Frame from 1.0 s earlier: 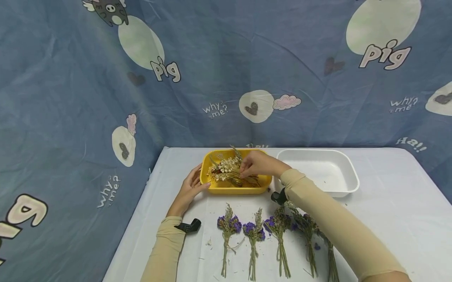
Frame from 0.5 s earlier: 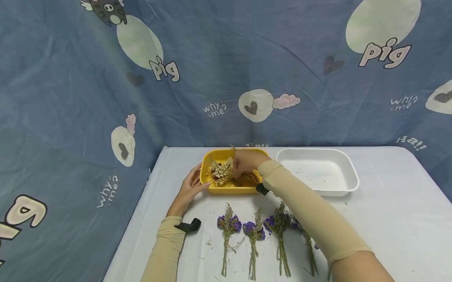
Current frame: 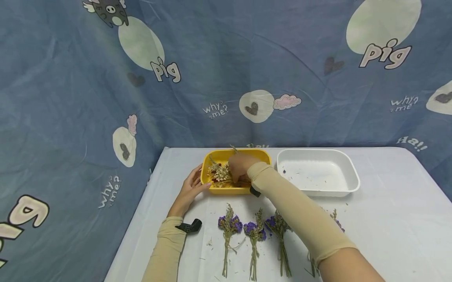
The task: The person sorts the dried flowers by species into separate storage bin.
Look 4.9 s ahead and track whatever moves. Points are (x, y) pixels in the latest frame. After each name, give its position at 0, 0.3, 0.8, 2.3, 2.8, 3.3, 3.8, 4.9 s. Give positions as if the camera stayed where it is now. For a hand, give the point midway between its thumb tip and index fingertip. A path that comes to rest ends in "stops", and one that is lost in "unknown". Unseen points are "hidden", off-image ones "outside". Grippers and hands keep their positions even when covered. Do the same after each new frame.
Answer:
left hand: (201, 173) (201, 173) (201, 173) (200, 192) (218, 233) (223, 242) (227, 243) (224, 234)
right hand: (230, 180) (228, 181) (228, 160) (346, 172) (343, 175) stops

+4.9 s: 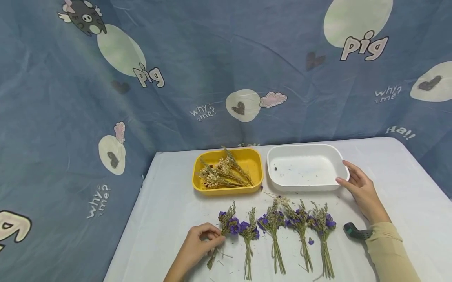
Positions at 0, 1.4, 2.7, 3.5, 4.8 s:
purple dried flower bunch: (225, 231) (236, 210) (260, 175) (278, 159) (289, 163)
left hand: (217, 235) (228, 214) (251, 178) (272, 159) (282, 164)

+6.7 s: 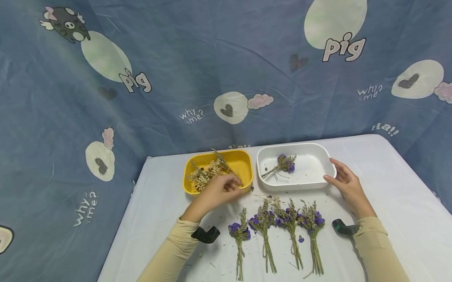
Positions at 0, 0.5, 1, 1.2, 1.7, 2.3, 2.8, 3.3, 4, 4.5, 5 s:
purple dried flower bunch: (239, 240) (239, 240) (239, 240) (239, 240) (239, 239) (239, 236) (237, 233) (235, 223) (238, 202) (242, 188) (253, 173)
left hand: (236, 189) (223, 216) (227, 242) (230, 244) (235, 248) (234, 244) (231, 240) (229, 231) (231, 209) (235, 193) (245, 179)

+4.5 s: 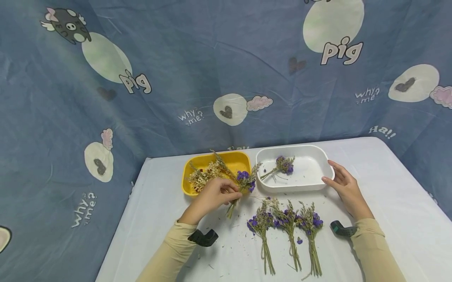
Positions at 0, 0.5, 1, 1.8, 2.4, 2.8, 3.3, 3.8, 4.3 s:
purple dried flower bunch: (241, 190) (252, 175) (262, 163) (275, 161) (279, 162) (282, 166) stops
left hand: (234, 194) (244, 180) (254, 169) (267, 165) (270, 165) (272, 169) (273, 167) (267, 165) (257, 178)

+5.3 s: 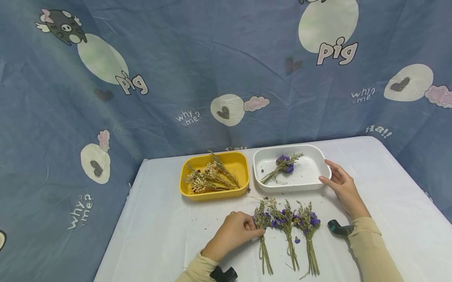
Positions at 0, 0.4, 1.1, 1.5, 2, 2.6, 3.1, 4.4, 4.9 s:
purple dried flower bunch: (261, 231) (261, 231) (255, 228) (255, 228) (251, 226) (246, 220) (238, 221) (248, 202) (253, 186)
purple dried flower bunch: (287, 229) (287, 229) (287, 229) (287, 229) (287, 229) (279, 222) stops
left hand: (253, 232) (255, 241) (248, 233) (246, 232) (241, 230) (237, 224) (229, 224) (241, 207) (244, 192)

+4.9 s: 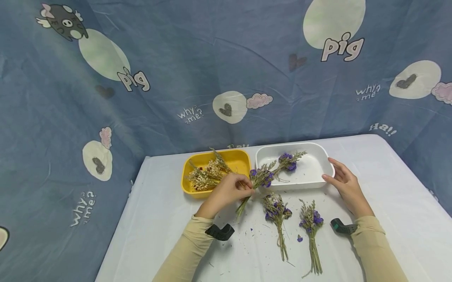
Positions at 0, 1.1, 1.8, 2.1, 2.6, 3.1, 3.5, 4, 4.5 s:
purple dried flower bunch: (255, 184) (268, 162) (278, 158) (280, 158) (288, 163) (285, 160) (285, 163) stops
left hand: (246, 191) (261, 166) (269, 162) (269, 160) (280, 167) (276, 165) (273, 167) (272, 165) (263, 172)

